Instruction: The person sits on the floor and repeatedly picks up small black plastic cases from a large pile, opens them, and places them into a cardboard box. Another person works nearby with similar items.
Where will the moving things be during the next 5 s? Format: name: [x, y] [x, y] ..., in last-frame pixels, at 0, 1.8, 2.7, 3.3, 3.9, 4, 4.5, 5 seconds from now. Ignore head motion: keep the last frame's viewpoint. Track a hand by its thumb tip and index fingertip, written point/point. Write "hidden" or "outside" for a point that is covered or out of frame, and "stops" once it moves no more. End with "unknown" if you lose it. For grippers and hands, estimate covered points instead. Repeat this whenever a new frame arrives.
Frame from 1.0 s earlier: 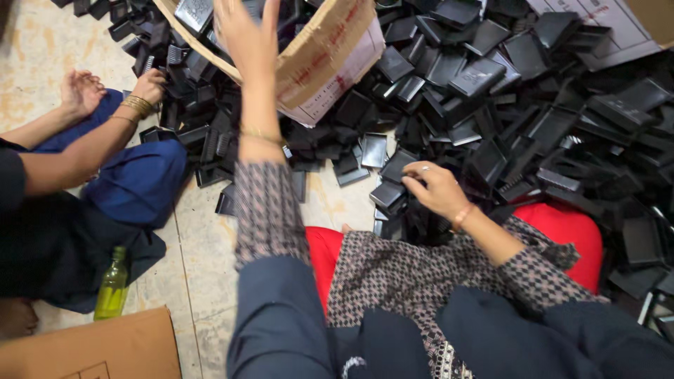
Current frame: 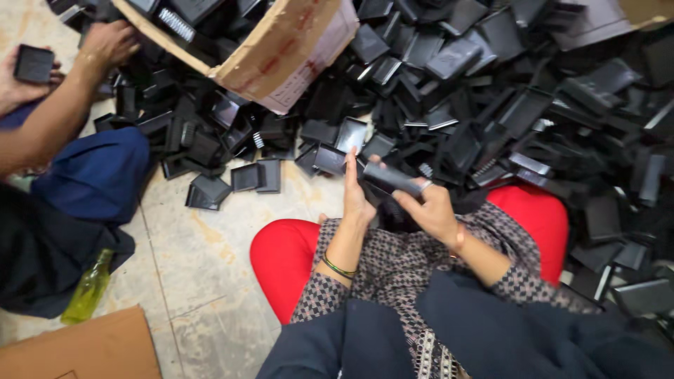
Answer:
small black plastic lid: hidden hidden [342, 198] [376, 183] [371, 177] [365, 168] hidden hidden
black plastic case with ribbed edge: hidden hidden hidden [396, 153] [396, 182] [396, 178] hidden hidden
right hand: [398, 197]/[400, 183] [414, 100]/[419, 96] [429, 102]/[422, 91] [392, 179]/[400, 142] [394, 199]/[393, 179] [399, 192]/[398, 172] [411, 102]/[412, 100] [347, 150]/[348, 137]

